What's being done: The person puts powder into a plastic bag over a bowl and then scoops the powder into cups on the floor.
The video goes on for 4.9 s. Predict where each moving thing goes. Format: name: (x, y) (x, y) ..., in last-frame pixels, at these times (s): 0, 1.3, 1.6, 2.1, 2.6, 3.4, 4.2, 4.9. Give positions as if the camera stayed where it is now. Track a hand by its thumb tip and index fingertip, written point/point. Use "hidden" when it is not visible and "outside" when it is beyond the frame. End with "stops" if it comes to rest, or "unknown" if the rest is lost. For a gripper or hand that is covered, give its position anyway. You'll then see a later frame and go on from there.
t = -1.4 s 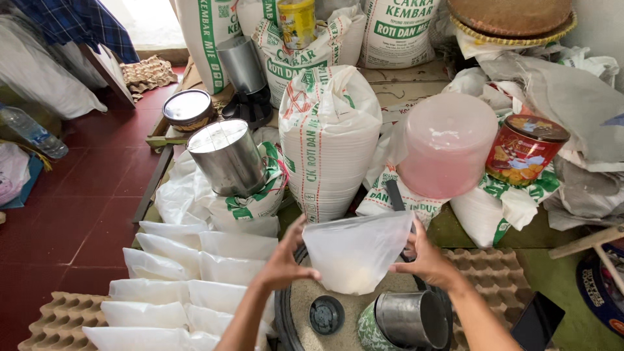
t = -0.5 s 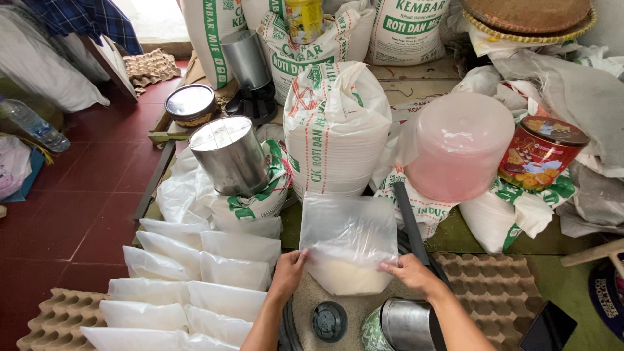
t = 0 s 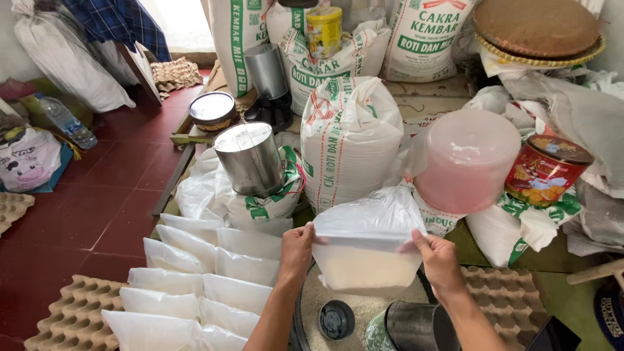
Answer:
translucent plastic bag of grain: (368, 248) (361, 277) (359, 270) (377, 262) (381, 276) (382, 271) (390, 283) (368, 279)
left hand: (310, 222)/(327, 239) (332, 275)/(329, 271) (320, 251)/(318, 252) (319, 257)/(341, 256) (349, 288)/(391, 265) (328, 262)/(356, 253) (361, 302)/(412, 288) (379, 342)/(397, 318)
right hand: (413, 231)/(401, 246) (411, 283)/(395, 281) (400, 262)/(393, 263) (399, 237)/(401, 252) (410, 260)/(402, 264) (419, 261)/(409, 267) (414, 250)/(415, 276) (391, 243)/(384, 256)

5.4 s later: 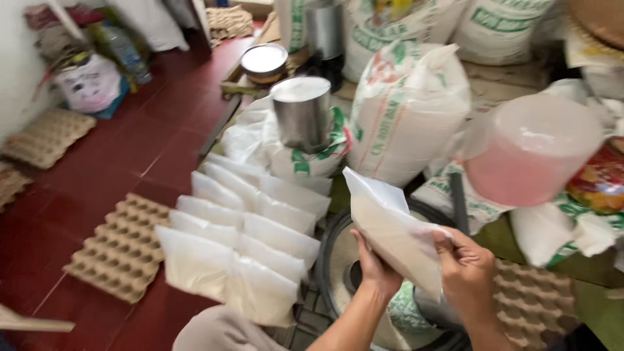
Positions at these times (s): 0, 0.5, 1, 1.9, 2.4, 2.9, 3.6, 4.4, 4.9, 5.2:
translucent plastic bag of grain: (395, 234) (236, 183) (167, 315) (180, 312) (174, 309) (194, 289) (198, 286) (198, 277) stops
steel measuring cup: (455, 305) (455, 305) (455, 305) (455, 305) (455, 305) (455, 305) (455, 305) (451, 302) (446, 259) (417, 253)
left hand: (351, 233)/(390, 221) (201, 187)/(247, 176) (152, 348)/(177, 315) (145, 283)/(140, 300) (121, 309)/(128, 310) (150, 262)/(153, 260) (182, 277)/(180, 295) (365, 307)/(387, 264) (375, 295)/(378, 255) (416, 270)/(392, 217)
right hand: (437, 234)/(427, 233) (273, 184)/(265, 188) (200, 322)/(186, 328) (211, 319)/(198, 321) (214, 313)/(206, 319) (229, 275)/(223, 281) (270, 263)/(267, 256) (448, 320)/(467, 284) (471, 255)/(463, 259) (446, 249)/(420, 245)

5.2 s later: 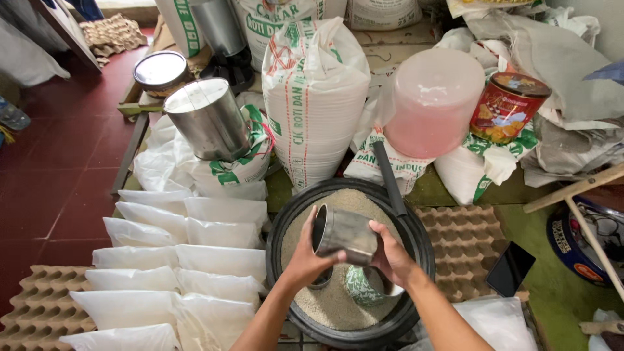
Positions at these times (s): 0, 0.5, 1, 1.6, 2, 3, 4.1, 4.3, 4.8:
steel measuring cup: (345, 235) (317, 220) (346, 220) (351, 210) (357, 211) (340, 215) stops
small dark measuring cup: (321, 277) (321, 277) (321, 277) (321, 277) (321, 277) (319, 266) (312, 264) (318, 266) (323, 266)
green and white patterned mug: (369, 283) (373, 282) (372, 288) (358, 290) (363, 286) (361, 259) (377, 254) (369, 268) (371, 277)
left hand: (344, 255)/(316, 206) (336, 242)/(306, 196) (346, 245)/(345, 198) (355, 233)/(343, 187) (367, 236)/(356, 189) (326, 286)/(321, 248) (315, 284)/(312, 246) (325, 286)/(317, 248) (324, 292)/(310, 240)
right hand: (371, 221)/(350, 224) (391, 265)/(395, 264) (372, 280)/(376, 258) (364, 280)/(372, 266) (374, 277)/(370, 262) (355, 288)/(363, 243) (373, 286)/(377, 237) (361, 297)/(371, 253) (374, 280)/(386, 250)

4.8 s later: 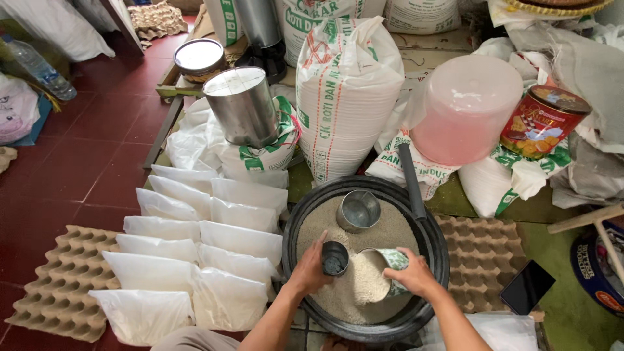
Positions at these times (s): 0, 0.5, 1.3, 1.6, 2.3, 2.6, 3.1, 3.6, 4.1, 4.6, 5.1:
small dark measuring cup: (333, 258) (331, 260) (328, 252) (329, 251) (327, 253) (327, 251) stops
green and white patterned mug: (381, 273) (388, 258) (377, 245) (358, 230) (346, 228) (387, 249) (375, 272) (354, 232) (373, 236) (393, 260) (392, 265)
left hand: (334, 281)/(325, 230) (340, 267)/(327, 242) (334, 271)/(318, 233) (333, 271)/(316, 229) (331, 267)/(318, 232) (327, 273)/(319, 231) (330, 266)/(315, 226) (317, 268)/(309, 233) (324, 270)/(307, 230) (315, 264)/(301, 228) (309, 267)/(311, 226)
right hand: (384, 275)/(399, 248) (394, 257)/(414, 237) (379, 254)/(404, 221) (343, 258)/(369, 211) (338, 259)/(354, 217) (378, 260)/(408, 224) (364, 291)/(383, 255) (344, 268)/(366, 217) (359, 257)/(392, 218) (414, 269)/(427, 251) (405, 210)/(427, 205)

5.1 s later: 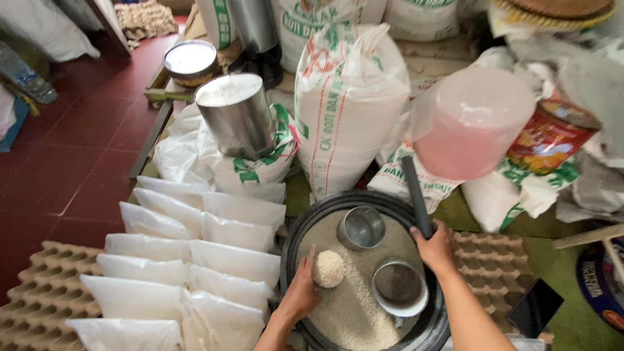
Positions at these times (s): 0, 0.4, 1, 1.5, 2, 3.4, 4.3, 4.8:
small dark measuring cup: (329, 269) (327, 271) (327, 272) (327, 272) (327, 272) (331, 269) (382, 246) (395, 231)
gray leveling pipe: (417, 197) (418, 199) (350, 258) (346, 265) (332, 280) (417, 192) stops
left hand: (311, 291)/(313, 246) (310, 291)/(311, 247) (299, 262)/(300, 264) (284, 263)/(301, 264) (280, 264)/(299, 268) (337, 285)/(324, 243) (365, 280)/(350, 217) (346, 212)/(350, 225)
right hand: (412, 228)/(435, 222) (420, 232)/(430, 233) (374, 295)/(380, 280) (369, 307)/(375, 293) (362, 321)/(364, 298) (420, 243)/(420, 229) (365, 266)/(393, 233) (382, 246)/(409, 218)

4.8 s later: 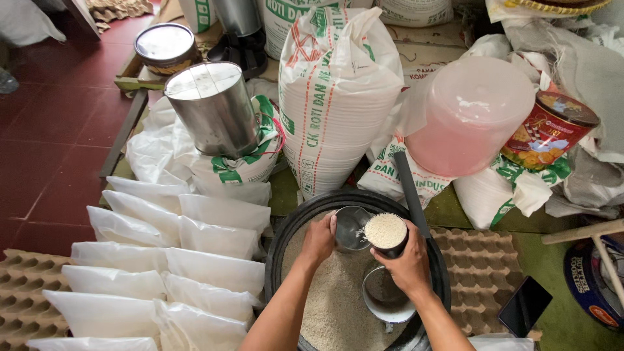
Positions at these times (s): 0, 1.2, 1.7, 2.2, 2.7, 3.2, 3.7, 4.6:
small dark measuring cup: (386, 235) (376, 226) (377, 227) (323, 304) (317, 316) (323, 314) (303, 278) (307, 275)
green and white patterned mug: (387, 293) (387, 293) (387, 293) (387, 293) (387, 293) (387, 293) (387, 293) (375, 299)
left hand: (335, 215)/(339, 228) (321, 238)/(321, 236) (329, 255)/(324, 248) (320, 337)/(329, 283) (323, 335)/(325, 314) (325, 336)/(330, 304) (301, 300)/(307, 259) (311, 297)/(307, 252)
right hand: (373, 252)/(402, 222) (385, 231)/(365, 213) (382, 243)/(379, 209) (325, 332)/(323, 284) (295, 306)/(286, 305) (308, 286)/(312, 294) (456, 246)/(492, 219) (377, 336)/(388, 265)

